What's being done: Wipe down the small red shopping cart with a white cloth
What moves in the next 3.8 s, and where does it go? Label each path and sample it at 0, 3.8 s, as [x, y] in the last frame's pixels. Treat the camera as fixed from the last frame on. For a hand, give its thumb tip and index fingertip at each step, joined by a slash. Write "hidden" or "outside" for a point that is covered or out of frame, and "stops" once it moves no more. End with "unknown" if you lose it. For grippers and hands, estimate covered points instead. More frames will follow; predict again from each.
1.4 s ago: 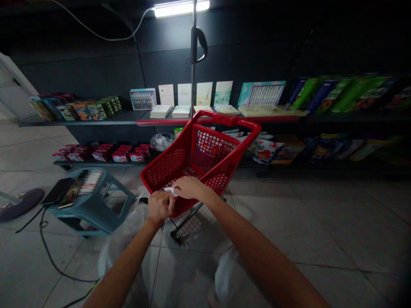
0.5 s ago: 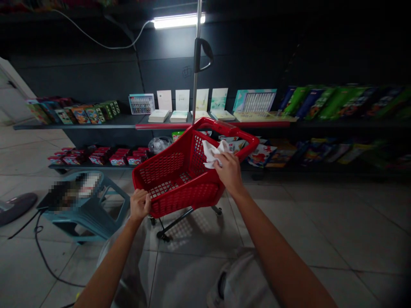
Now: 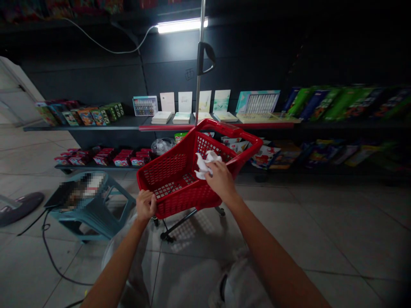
small red shopping cart: [191, 173] [200, 163]
left hand: [154, 195]/[151, 206] [196, 180]/[194, 187]

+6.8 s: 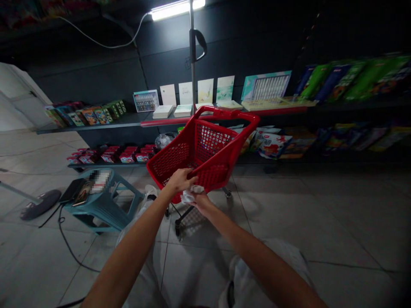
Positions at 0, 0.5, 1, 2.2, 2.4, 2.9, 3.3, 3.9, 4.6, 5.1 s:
small red shopping cart: [200, 154] [201, 154] [204, 156] [212, 160] [209, 161] [207, 163] [208, 162] [204, 157] [201, 157] [204, 159]
white cloth: [191, 194] [223, 175] [237, 160] [263, 142] [258, 143] [266, 152] [256, 154] [229, 166] [226, 175] [250, 159]
left hand: [197, 178]/[192, 180] [196, 177]/[191, 181] [193, 174]/[190, 182] [187, 174]/[176, 179] [183, 171]/[174, 177] [172, 165]/[171, 167] [167, 159]/[169, 162] [214, 157]/[210, 166] [203, 160]/[195, 169] [196, 162]/[188, 169]
right hand: [188, 191]/[191, 188] [218, 171]/[221, 172] [225, 160]/[231, 153] [255, 146]/[262, 135] [253, 147]/[261, 135] [258, 157]/[266, 140] [250, 157]/[258, 144] [224, 170]/[227, 157] [221, 175]/[222, 165] [240, 162]/[247, 152]

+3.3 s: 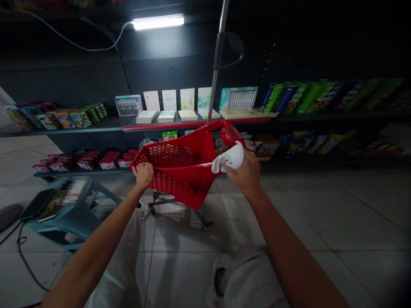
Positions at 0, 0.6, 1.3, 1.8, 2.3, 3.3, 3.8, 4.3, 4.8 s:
small red shopping cart: [189, 167] [184, 162] [181, 162] [184, 164] [187, 165] [180, 165] [176, 167] stops
white cloth: [229, 158] [206, 171] [203, 178] [223, 163] [238, 152] [208, 133] [190, 150] [169, 169] [227, 136]
left hand: [150, 165]/[153, 168] [194, 162]/[191, 171] [184, 165]/[177, 173] [177, 167]/[170, 175] [170, 169]/[163, 176] [168, 171]/[161, 177] [162, 173]/[155, 179] [159, 171]/[153, 178] [159, 170]/[153, 177]
right hand: [224, 162]/[231, 150] [201, 174]/[204, 162] [198, 178]/[199, 169] [215, 166]/[220, 157] [233, 156]/[231, 147] [210, 139]/[207, 133] unknown

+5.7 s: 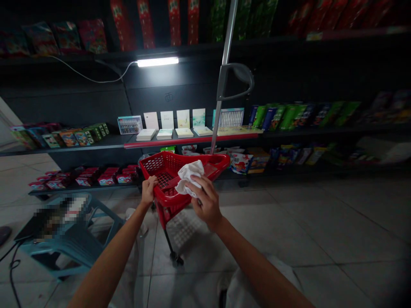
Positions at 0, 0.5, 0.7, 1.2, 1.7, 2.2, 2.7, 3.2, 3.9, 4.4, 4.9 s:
small red shopping cart: [179, 182] [179, 184] [180, 181] [179, 182] [173, 180] [170, 181] [169, 180] [163, 179] [157, 182] [154, 184] [158, 185]
white cloth: [190, 176] [186, 176] [213, 159] [209, 161] [199, 166] [202, 165] [209, 115] [196, 141] [184, 167] [178, 175] [184, 176]
left hand: [156, 180]/[153, 188] [156, 179]/[155, 187] [156, 180]/[157, 187] [172, 174]/[173, 171] [184, 179]/[177, 174] [171, 178]/[168, 172] [162, 177]/[162, 170] [156, 177]/[156, 171] [137, 178]/[143, 173] [126, 180]/[135, 175] [131, 179]/[140, 175]
right hand: [196, 195]/[185, 183] [196, 189]/[185, 180] [216, 168]/[211, 161] [211, 171]/[207, 163] [203, 175]/[199, 168] [206, 174]/[202, 167] [212, 128]/[217, 113] [193, 146]/[200, 137] [183, 170]/[183, 166] [178, 179]/[177, 173] [182, 178]/[180, 173]

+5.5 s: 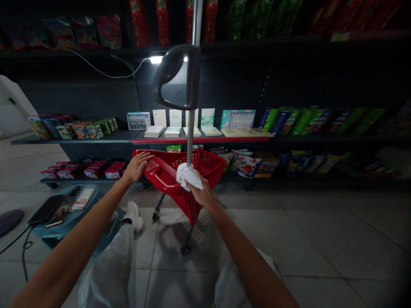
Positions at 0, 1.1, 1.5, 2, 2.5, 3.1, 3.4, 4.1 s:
white cloth: hidden [202, 178] [219, 177] [206, 175] [176, 176] [153, 198] [162, 199] hidden
left hand: [147, 161]/[154, 158] [149, 174]/[146, 177] [142, 173]/[140, 170] [150, 173]/[143, 173] [160, 174]/[151, 176] stops

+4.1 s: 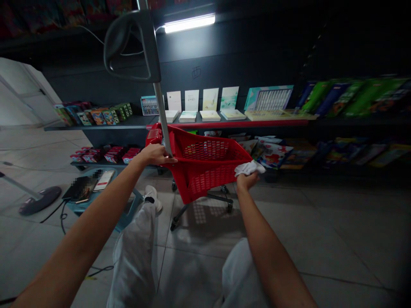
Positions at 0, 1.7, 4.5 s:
white cloth: hidden [184, 182] [192, 195]
left hand: [176, 160]/[165, 163] [179, 159]/[170, 159] [159, 153]/[152, 159]

